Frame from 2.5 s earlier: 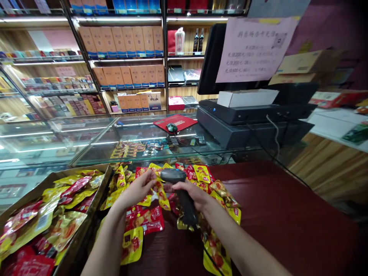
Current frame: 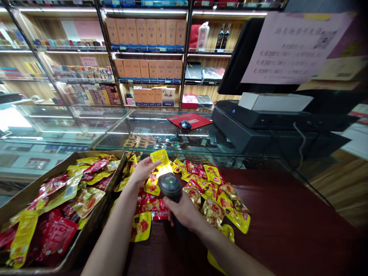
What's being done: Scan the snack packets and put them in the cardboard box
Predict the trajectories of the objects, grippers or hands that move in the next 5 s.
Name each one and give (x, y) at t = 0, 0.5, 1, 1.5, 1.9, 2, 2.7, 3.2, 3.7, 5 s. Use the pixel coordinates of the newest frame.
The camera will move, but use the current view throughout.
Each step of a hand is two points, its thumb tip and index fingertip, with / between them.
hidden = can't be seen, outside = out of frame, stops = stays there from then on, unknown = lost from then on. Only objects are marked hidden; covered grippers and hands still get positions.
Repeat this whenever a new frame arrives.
black handheld barcode scanner: (173, 198) (172, 176) (106, 171) (173, 186) (174, 189) (175, 190) (185, 182) (178, 187) (177, 188) (181, 181)
small yellow snack packet: hidden hidden hidden (154, 186) (160, 184) (159, 184) (165, 176) (161, 168) (160, 166) (162, 174)
left hand: (163, 163)/(161, 160) (157, 164)/(156, 164) (77, 160)/(68, 150) (148, 180)/(149, 174) (159, 179)/(154, 178) (160, 180)/(154, 179) (169, 179)/(170, 176) (164, 172)/(164, 166) (161, 169)/(163, 163) (165, 174)/(166, 168)
right hand: (162, 201)/(165, 204) (162, 174)/(162, 171) (88, 166)/(93, 165) (164, 182)/(164, 180) unknown

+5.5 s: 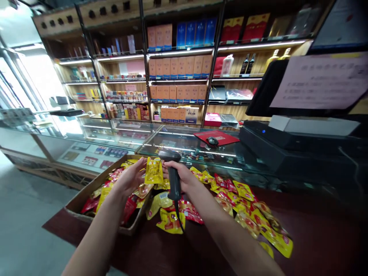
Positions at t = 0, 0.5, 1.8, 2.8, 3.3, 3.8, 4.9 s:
black handheld barcode scanner: (190, 179) (165, 171) (233, 193) (212, 195) (211, 186) (215, 188) (218, 186)
gold foil snack packet: hidden hidden (214, 195) (199, 174) (201, 167) (200, 171) (201, 171)
left hand: (146, 159)/(153, 160) (146, 157)/(149, 158) (220, 203)/(216, 196) (203, 182)/(199, 179) (202, 175)/(200, 169) stops

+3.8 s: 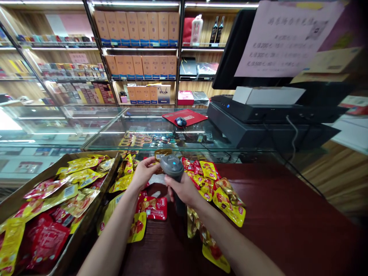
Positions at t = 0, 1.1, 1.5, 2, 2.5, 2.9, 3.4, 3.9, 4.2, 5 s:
black handheld barcode scanner: (175, 179) (178, 177) (156, 172) (95, 168) (146, 185) (175, 185) (186, 177) (177, 177) (164, 188) (163, 190)
gold foil snack packet: (162, 160) (162, 160) (134, 165) hidden hidden hidden hidden hidden hidden hidden
small yellow snack packet: hidden hidden hidden hidden hidden (159, 181) (167, 176) (157, 158) (154, 154) (155, 154)
left hand: (164, 165)/(163, 159) (164, 164)/(163, 160) (131, 163)/(132, 157) (60, 158)/(65, 148) (127, 188)/(130, 181) (159, 185)/(158, 180) (172, 181)/(168, 174) (157, 159)/(154, 160) (153, 155)/(150, 156) (154, 156)/(150, 156)
right hand: (165, 178)/(169, 188) (167, 176)/(168, 175) (145, 166)/(145, 163) (79, 164)/(81, 163) (137, 180)/(138, 181) (165, 180)/(167, 178) (176, 174)/(174, 169) (166, 176)/(165, 174) (153, 190)/(156, 191) (153, 193)/(155, 194)

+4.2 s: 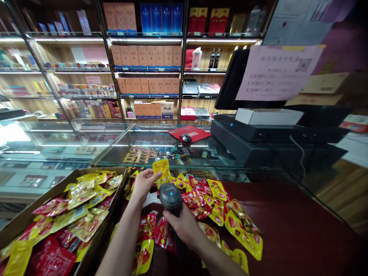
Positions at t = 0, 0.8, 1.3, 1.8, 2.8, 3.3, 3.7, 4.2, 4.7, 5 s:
black handheld barcode scanner: (173, 210) (173, 213) (173, 214) (183, 199) (118, 205) (201, 203) (189, 193) (188, 194) (188, 195) (178, 203)
small yellow snack packet: (162, 172) (163, 173) (163, 173) (165, 185) hidden hidden hidden hidden hidden hidden
small yellow snack packet: hidden hidden hidden hidden hidden (183, 187) (172, 184) (175, 186) (170, 181) (162, 173)
left hand: (162, 173)/(158, 174) (162, 175)/(158, 174) (162, 175)/(158, 174) (165, 183)/(162, 181) (103, 192)/(97, 182) (175, 184)/(170, 176) (169, 184)/(169, 180) (180, 187)/(176, 187) (170, 179)/(170, 176) (163, 173)/(162, 170)
right hand: (162, 212)/(165, 214) (162, 216)/(164, 217) (162, 215)/(165, 218) (174, 195)/(174, 191) (103, 201)/(105, 196) (192, 189)/(190, 187) (180, 185)/(180, 184) (180, 190)/(177, 187) (178, 195)/(175, 188) (169, 206)/(169, 205)

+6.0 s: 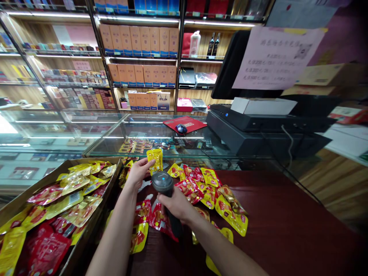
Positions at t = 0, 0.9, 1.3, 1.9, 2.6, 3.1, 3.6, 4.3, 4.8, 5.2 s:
black handheld barcode scanner: (167, 196) (173, 188) (190, 182) (149, 182) (127, 182) (187, 185) (178, 184) (178, 180) (175, 184) (175, 185)
small yellow snack packet: (155, 160) (156, 162) (169, 172) (114, 175) hidden hidden hidden hidden hidden hidden
small red snack packet: hidden hidden hidden hidden hidden (167, 188) (165, 186) (160, 184) (157, 170) (159, 169)
left hand: (156, 162)/(155, 159) (158, 161)/(157, 160) (166, 165)/(167, 165) (105, 158)/(120, 159) (95, 169)/(104, 165) (172, 170)/(170, 167) (162, 179)/(159, 184) (165, 178)/(163, 172) (159, 171)/(158, 167) (163, 171)/(162, 165)
right hand: (158, 199)/(160, 200) (163, 189)/(164, 187) (184, 173)/(181, 170) (140, 168)/(137, 165) (115, 170)/(114, 170) (178, 173)/(178, 173) (169, 182)/(168, 177) (168, 179)/(166, 173) (166, 180)/(167, 186) (165, 181)/(168, 188)

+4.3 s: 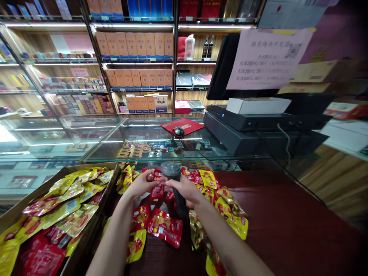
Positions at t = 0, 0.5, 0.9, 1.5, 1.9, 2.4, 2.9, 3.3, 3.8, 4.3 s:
black handheld barcode scanner: (175, 184) (172, 188) (171, 189) (171, 191) (171, 191) (178, 184) (106, 192) (72, 202) (190, 199) (203, 189)
small red snack packet: (158, 188) (155, 174) (157, 173) (156, 175) (157, 175) (160, 178) (91, 187) (54, 225) stops
small red snack packet: hidden hidden hidden hidden hidden hidden hidden hidden (176, 203) (188, 196)
left hand: (162, 182)/(160, 176) (156, 175)/(156, 170) (160, 175)/(159, 169) (160, 177)/(158, 172) (160, 179)/(158, 170) (161, 176)/(158, 170) (19, 176)/(72, 171) outside/(29, 184) (154, 170)/(162, 171) (183, 186)/(181, 183)
right hand: (165, 183)/(163, 177) (162, 184)/(164, 190) (161, 186)/(164, 192) (162, 186)/(164, 193) (162, 187)/(164, 194) (170, 179)/(169, 176) (90, 185)/(90, 185) (49, 201)/(55, 201) (179, 185)/(179, 184) (190, 182)/(191, 181)

